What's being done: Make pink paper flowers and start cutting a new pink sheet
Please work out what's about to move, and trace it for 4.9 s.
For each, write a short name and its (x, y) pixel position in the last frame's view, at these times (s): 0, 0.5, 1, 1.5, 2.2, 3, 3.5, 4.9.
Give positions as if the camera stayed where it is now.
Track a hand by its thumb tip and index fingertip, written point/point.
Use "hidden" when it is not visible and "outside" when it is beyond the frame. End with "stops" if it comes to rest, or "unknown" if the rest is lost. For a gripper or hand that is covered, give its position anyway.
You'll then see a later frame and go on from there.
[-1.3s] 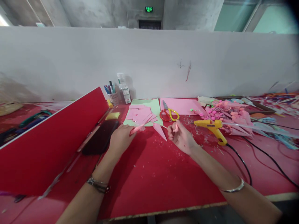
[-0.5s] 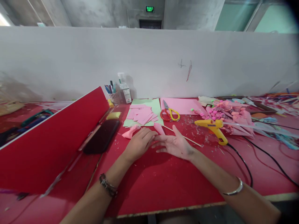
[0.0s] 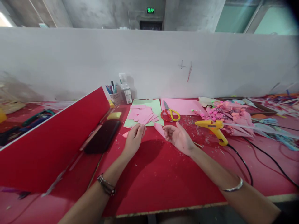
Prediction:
left hand: (144, 127)/(146, 132) (141, 124)/(142, 134) (145, 134)/(147, 124) (157, 131)/(166, 126) (134, 125)/(164, 121) (140, 131)/(173, 128) (135, 134)/(167, 131) (158, 134)/(155, 129)
right hand: (176, 122)/(165, 129) (167, 131)/(165, 128) (165, 133)/(162, 132) (147, 155)/(150, 122) (151, 206)/(146, 143) (156, 197)/(156, 134) (150, 199)/(152, 138) (168, 130)/(167, 126)

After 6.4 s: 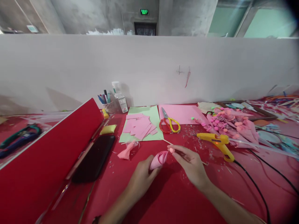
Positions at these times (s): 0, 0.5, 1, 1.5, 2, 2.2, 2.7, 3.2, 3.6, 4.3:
pink paper cone flower: (158, 161) (159, 162) (159, 162) (156, 160) (154, 168) (162, 165) (150, 162) (150, 162) hidden hidden
small plastic bag of pink clay: (127, 151) (127, 151) (127, 151) (127, 151) (127, 151) (127, 151) (134, 147) (144, 150) (158, 161) (157, 162)
pink clay ball: (171, 150) (170, 152) (169, 153) (163, 145) (155, 162) (165, 152) (150, 145) hidden hidden hidden
left hand: (160, 167)/(158, 169) (160, 168)/(158, 170) (161, 168)/(160, 169) (160, 164)/(162, 169) (162, 170)/(163, 168) (168, 176)/(168, 168) (140, 152)/(137, 143) (139, 152)/(141, 141) (151, 162)/(157, 152) (148, 162)/(158, 154)
right hand: (173, 153)/(169, 147) (171, 155)/(167, 149) (170, 156)/(167, 150) (172, 155)/(169, 142) (170, 162)/(163, 151) (165, 172)/(159, 157) (169, 154)/(168, 144) (169, 160)/(164, 153) (169, 161)/(164, 159) (166, 164)/(164, 166)

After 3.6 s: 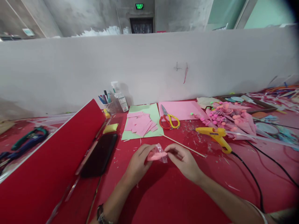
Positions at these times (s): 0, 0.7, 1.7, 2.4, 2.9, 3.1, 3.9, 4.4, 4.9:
pink paper cone flower: hidden hidden (142, 156) (152, 154) (156, 158) (155, 158) (158, 160) stops
small plastic bag of pink clay: (158, 155) (158, 155) (120, 139) stops
pink clay ball: hidden hidden (145, 148) (159, 143) (163, 150) (161, 150) (165, 154) stops
left hand: (152, 156)/(157, 147) (149, 156)/(158, 149) (143, 158)/(140, 145) (159, 156)/(157, 148) (163, 159)/(162, 160) (162, 160)/(163, 160) (164, 163)/(163, 163) (163, 164)/(162, 166) (163, 163)/(160, 166)
right hand: (169, 154)/(164, 152) (165, 157)/(164, 159) (170, 147)/(167, 145) (168, 154)/(165, 154) (170, 159)/(165, 157) (168, 162)/(164, 158) (167, 168)/(158, 162) stops

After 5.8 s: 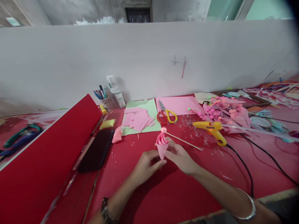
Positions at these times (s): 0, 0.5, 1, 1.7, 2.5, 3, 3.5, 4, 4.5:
pink paper cone flower: (162, 146) (164, 142) (212, 146) (266, 125) (259, 120) (266, 122) (272, 125) (279, 127) (260, 123)
pink clay ball: (164, 130) (167, 125) (214, 127) hidden hidden hidden hidden hidden hidden
left hand: (166, 160)/(165, 163) (164, 158)/(165, 167) (161, 157)/(158, 165) (161, 156)/(158, 164) (161, 155)/(158, 164) (161, 156)/(158, 164) (160, 156)/(159, 160) stops
right hand: (162, 152)/(157, 147) (160, 152)/(157, 152) (205, 163)/(200, 159) (261, 137)/(256, 143) (263, 118)/(256, 125) unknown

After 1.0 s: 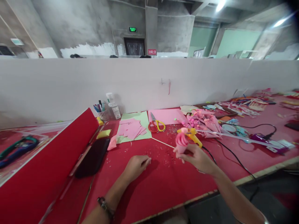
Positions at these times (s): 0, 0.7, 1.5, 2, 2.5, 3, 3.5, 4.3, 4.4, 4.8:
pink paper cone flower: (182, 143) (223, 129) (224, 127) (228, 128) (233, 130) (239, 132) (227, 129) stops
left hand: (150, 159)/(148, 167) (151, 158)/(148, 167) (151, 158)/(148, 167) (151, 159)/(148, 167) (150, 159)/(149, 163) (150, 160)/(149, 164) (150, 160)/(149, 164) (148, 162)/(152, 163) (148, 162)/(152, 163) (149, 165)/(151, 166)
right hand: (178, 156)/(176, 155) (224, 139)/(222, 144) (227, 125)/(224, 131) unknown

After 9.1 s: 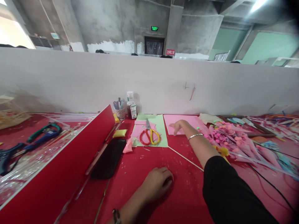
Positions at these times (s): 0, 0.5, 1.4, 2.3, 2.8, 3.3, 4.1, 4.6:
large pink paper sheet: (186, 123) (186, 123) (186, 123) (186, 123) (186, 123) (183, 107) (166, 213) (164, 219)
left hand: (170, 180)/(173, 182) (170, 180)/(172, 182) (170, 180)/(173, 183) (170, 180)/(173, 182) (170, 181)/(173, 182) (173, 179)/(175, 177) (126, 213)/(109, 184) (128, 223)/(128, 196)
right hand: (172, 128)/(172, 126) (172, 129)/(172, 127) (174, 132)/(173, 130) (173, 132)/(174, 130) (173, 129)/(173, 127) (185, 96)/(185, 97) outside/(208, 223) (215, 188)/(207, 172)

